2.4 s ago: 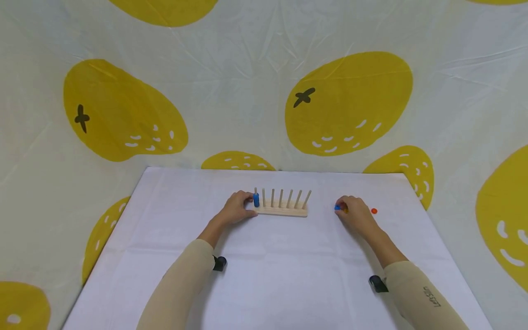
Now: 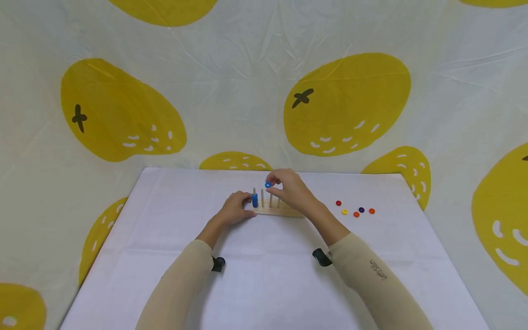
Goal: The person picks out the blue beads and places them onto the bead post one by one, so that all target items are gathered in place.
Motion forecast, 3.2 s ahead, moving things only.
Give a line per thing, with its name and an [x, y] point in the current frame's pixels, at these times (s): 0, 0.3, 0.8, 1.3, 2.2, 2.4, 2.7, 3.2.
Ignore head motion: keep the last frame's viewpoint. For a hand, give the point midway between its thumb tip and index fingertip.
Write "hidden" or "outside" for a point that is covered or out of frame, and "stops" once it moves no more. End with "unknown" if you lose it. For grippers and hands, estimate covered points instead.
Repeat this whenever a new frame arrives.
blue bead: [267, 185] [261, 184] [255, 186] [254, 188] [254, 193] stops
right hand: [272, 187] [264, 187] [258, 188] [258, 190] [259, 190] [260, 188] [265, 187] [285, 186]

